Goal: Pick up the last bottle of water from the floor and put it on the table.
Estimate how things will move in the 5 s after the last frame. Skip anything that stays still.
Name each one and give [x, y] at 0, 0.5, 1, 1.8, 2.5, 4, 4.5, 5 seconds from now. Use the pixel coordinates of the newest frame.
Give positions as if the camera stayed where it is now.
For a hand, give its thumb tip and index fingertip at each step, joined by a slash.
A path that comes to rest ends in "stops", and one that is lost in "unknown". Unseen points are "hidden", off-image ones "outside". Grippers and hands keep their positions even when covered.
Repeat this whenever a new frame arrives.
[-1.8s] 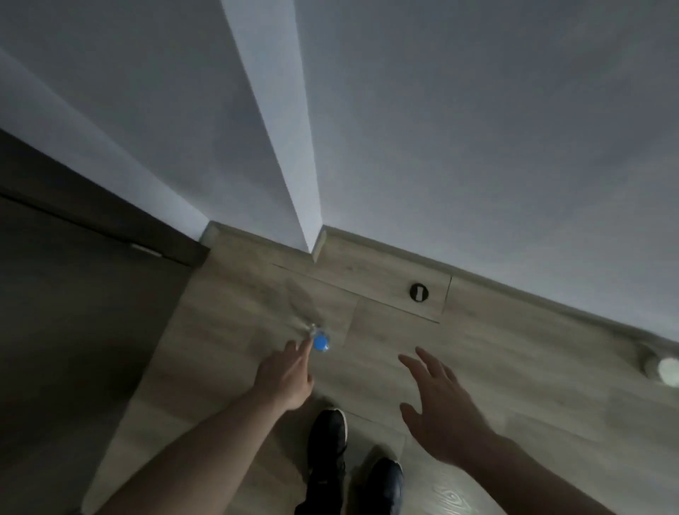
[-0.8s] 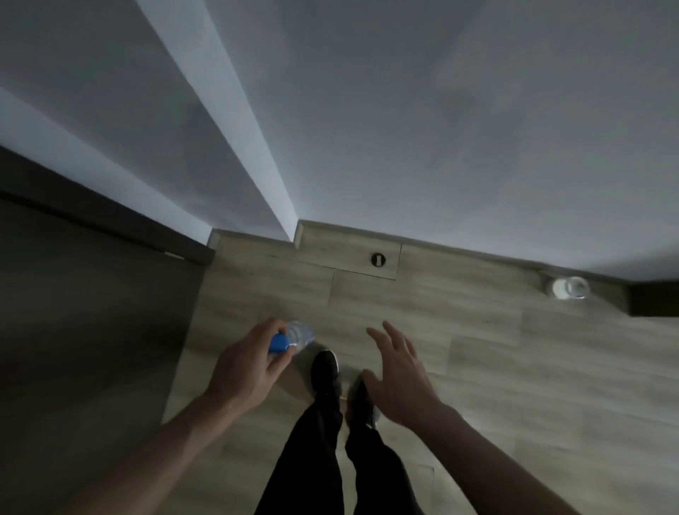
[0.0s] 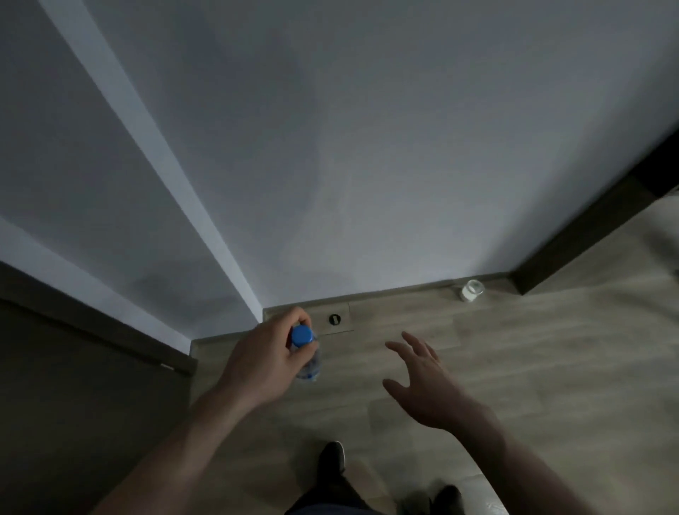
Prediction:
large blue-capped water bottle: [307, 356] [543, 392] outside outside outside outside outside outside
left hand: [317, 343]/[305, 338] [561, 380]/[551, 370] outside outside outside outside outside outside
right hand: [381, 380]/[384, 338] [638, 453]/[637, 393] outside outside outside outside outside outside

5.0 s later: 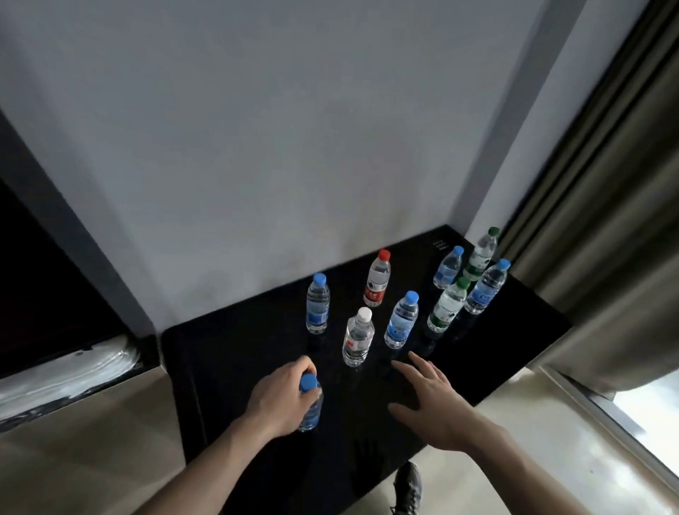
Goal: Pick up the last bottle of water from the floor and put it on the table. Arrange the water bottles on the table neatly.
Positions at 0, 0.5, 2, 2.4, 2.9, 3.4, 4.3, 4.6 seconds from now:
large blue-capped water bottle: [309, 404] [328, 384] stops
small blue-capped water bottle: [448, 268] [448, 268] [459, 259] [456, 261] [448, 248] [435, 224] [435, 220] [430, 245]
green-capped water bottle: [482, 253] [482, 253] [484, 251] [477, 252] [453, 223] [440, 216] stops
left hand: [319, 387]/[312, 382] [346, 358]/[342, 354] [470, 246]/[458, 239] [466, 246]/[455, 240] [455, 234]/[446, 230] [439, 211]/[432, 208] [437, 209]/[430, 208] [435, 234]/[426, 231]
right hand: [388, 406]/[392, 358] [445, 342]/[429, 310] [505, 231]/[495, 222] [491, 225]/[489, 225] [469, 199]/[470, 199] [457, 193]/[455, 193] [462, 187]/[456, 179] [489, 232]/[478, 229]

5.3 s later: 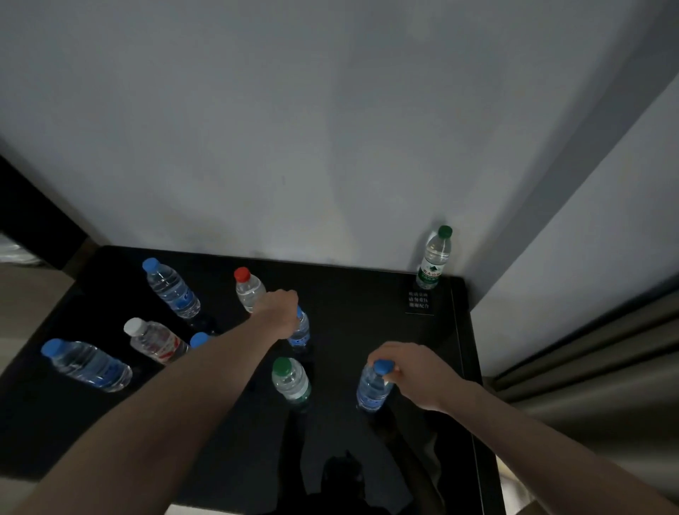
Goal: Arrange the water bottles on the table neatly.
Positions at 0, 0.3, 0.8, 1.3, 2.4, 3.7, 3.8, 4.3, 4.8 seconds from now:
green-capped water bottle: [291, 380] [291, 380] [294, 379] [326, 361] [352, 262] [386, 255] stops
blue-capped water bottle: [375, 385] [380, 378] [378, 383] [392, 366] [403, 262] [408, 260] [407, 261] [408, 256] [411, 255]
left hand: [293, 319]/[290, 305] [289, 320]/[285, 301] [292, 374]/[285, 363] [328, 345]/[325, 333] [358, 236]/[350, 232] [396, 232]/[389, 225] [396, 233]/[389, 226] [397, 231]/[391, 225] [403, 228]/[393, 226]
right hand: [389, 369]/[370, 365] [395, 363]/[378, 361] [381, 380]/[371, 368] [397, 352]/[389, 343] [410, 240]/[405, 232] [413, 236]/[413, 226] [413, 236]/[413, 227] [419, 236]/[422, 223] [449, 236]/[441, 222]

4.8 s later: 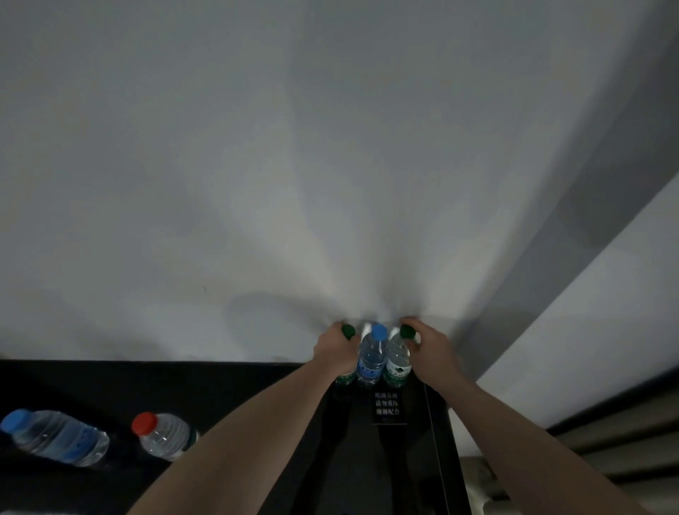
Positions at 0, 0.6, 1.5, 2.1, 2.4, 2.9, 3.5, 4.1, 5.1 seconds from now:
red-capped water bottle: [165, 435] [165, 435] [165, 435] [165, 435] [165, 435] [165, 435] [165, 435] [159, 448] [206, 401]
blue-capped water bottle: outside outside outside outside outside [191, 441] [197, 458] [185, 469] [274, 408]
green-capped water bottle: [347, 356] [324, 363] stops
small blue-capped water bottle: [218, 491] [218, 491] [201, 495] [213, 502] [231, 482] [285, 426] [263, 490] [254, 502] [254, 502]
left hand: [356, 332]/[346, 327] [304, 387]/[306, 361] outside outside outside/[115, 509] [196, 424]/[195, 403] [200, 448]/[212, 419] [131, 447]/[142, 407] [189, 383]/[184, 377]
right hand: [410, 340]/[401, 322] [404, 393]/[397, 356] outside/[191, 455] [205, 500]/[211, 477] [216, 458]/[231, 450] [267, 413]/[277, 404] [240, 498]/[258, 429] [197, 461]/[207, 406] [271, 381]/[288, 380]

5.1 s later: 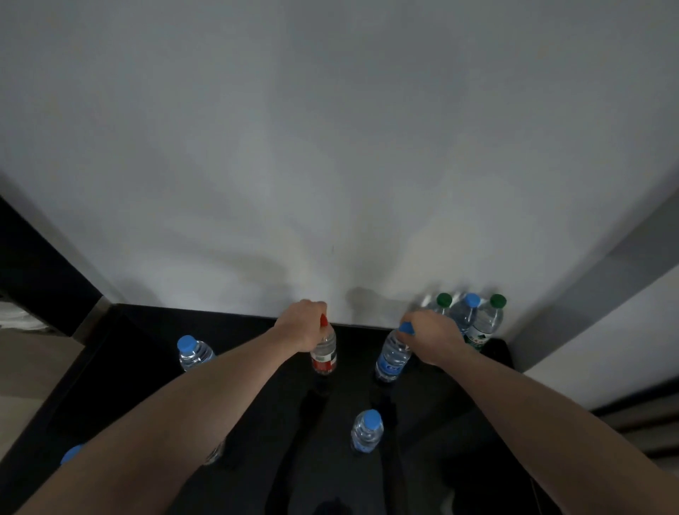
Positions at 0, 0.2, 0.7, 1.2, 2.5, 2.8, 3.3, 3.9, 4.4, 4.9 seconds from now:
white-capped water bottle: [214, 453] [214, 453] [214, 453] [214, 453] [214, 453] [214, 453] [214, 453] [185, 454] [236, 425] [257, 396]
red-capped water bottle: [324, 346] [340, 332] [357, 318] [373, 318] [382, 317] [386, 310] stops
blue-capped water bottle: [395, 353] [404, 334] [408, 325] [405, 319] stops
small blue-capped water bottle: [367, 431] [367, 431] [367, 431] [367, 431] [367, 431] [367, 431] [366, 431] [338, 450] [348, 430] [360, 416]
left hand: [329, 325]/[323, 320] [341, 306]/[334, 301] [358, 299]/[367, 290] [377, 301]/[382, 288] [388, 295]/[383, 281] [366, 305]/[369, 286] [196, 407]/[211, 389] [184, 436]/[177, 426] [238, 401]/[227, 399] [265, 376]/[258, 371]
right hand: [398, 329]/[409, 330] [404, 312]/[417, 314] [414, 303]/[420, 299] [414, 296]/[420, 297] [418, 299]/[416, 279] [410, 315]/[409, 297] [360, 435]/[362, 415] [337, 443]/[331, 436] [349, 426]/[342, 418] [361, 417]/[349, 402]

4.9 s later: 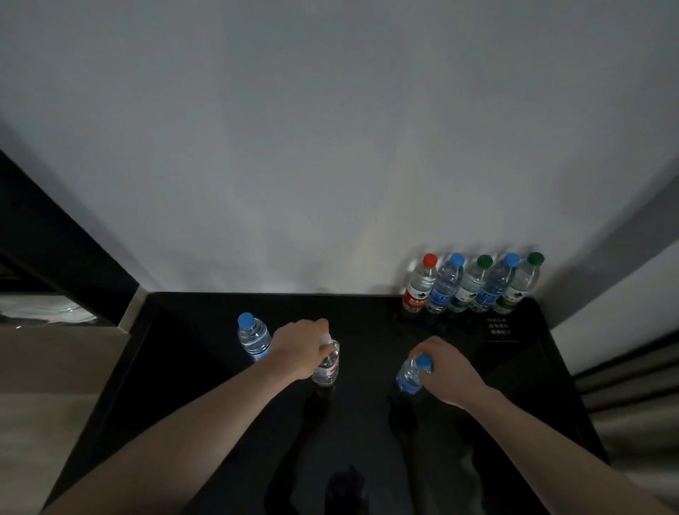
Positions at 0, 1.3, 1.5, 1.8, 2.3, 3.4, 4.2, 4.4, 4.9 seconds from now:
large blue-capped water bottle: [175, 434] [175, 434] [175, 434] [175, 434] [175, 434] [175, 434] [175, 434] [171, 447] [180, 430]
blue-capped water bottle: [254, 336] [254, 336] [254, 336] [254, 336] [254, 336] [254, 336] [255, 341] [257, 344] [276, 352]
white-capped water bottle: [326, 361] [356, 287] [361, 287] [367, 287] [370, 285] [375, 283] stops
small blue-capped water bottle: [413, 375] [389, 291] [388, 292] [386, 294] [388, 291] [394, 286] [374, 298] stops
left hand: [332, 341]/[324, 338] [346, 272]/[359, 255] [349, 271]/[364, 255] [354, 270]/[373, 254] [363, 268]/[376, 249] [354, 263]/[363, 248] [163, 422]/[157, 404] [163, 433]/[159, 414] [186, 408]/[174, 402]
right hand: [424, 373]/[410, 360] [390, 267]/[407, 269] [390, 268]/[405, 273] [386, 270]/[401, 277] [388, 275]/[402, 275] [407, 282]/[405, 270] [236, 345]/[227, 303] [244, 352]/[231, 316] [265, 349]/[263, 331]

